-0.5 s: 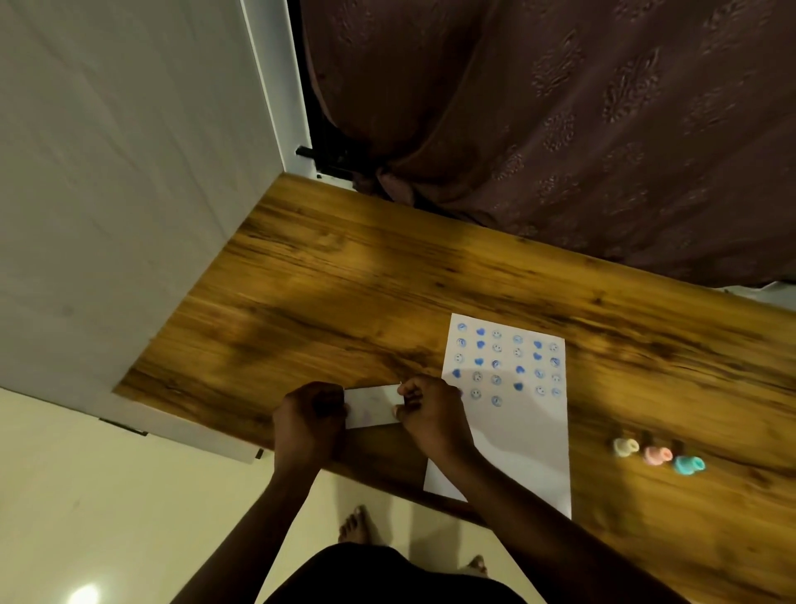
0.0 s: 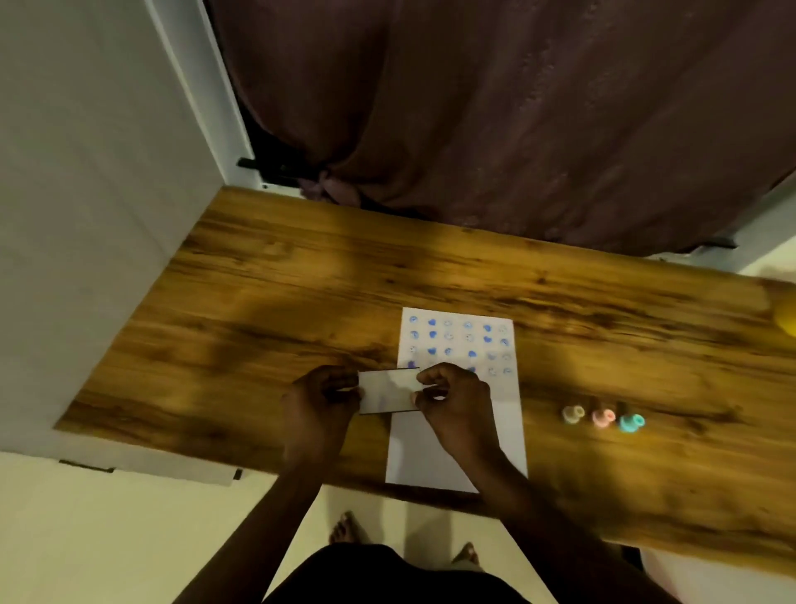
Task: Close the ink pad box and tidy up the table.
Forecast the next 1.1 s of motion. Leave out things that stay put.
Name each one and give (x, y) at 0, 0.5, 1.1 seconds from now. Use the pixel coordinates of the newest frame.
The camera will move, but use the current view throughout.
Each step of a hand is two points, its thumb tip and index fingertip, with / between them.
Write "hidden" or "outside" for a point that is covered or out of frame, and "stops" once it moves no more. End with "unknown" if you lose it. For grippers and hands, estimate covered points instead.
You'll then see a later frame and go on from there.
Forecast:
white rectangular ink pad box: (389, 390) (549, 434) (606, 466)
left hand: (363, 392)/(354, 375) (519, 430)/(525, 415) (578, 454)/(571, 441)
right hand: (415, 395)/(420, 378) (580, 446)/(584, 432) (634, 477)/(639, 466)

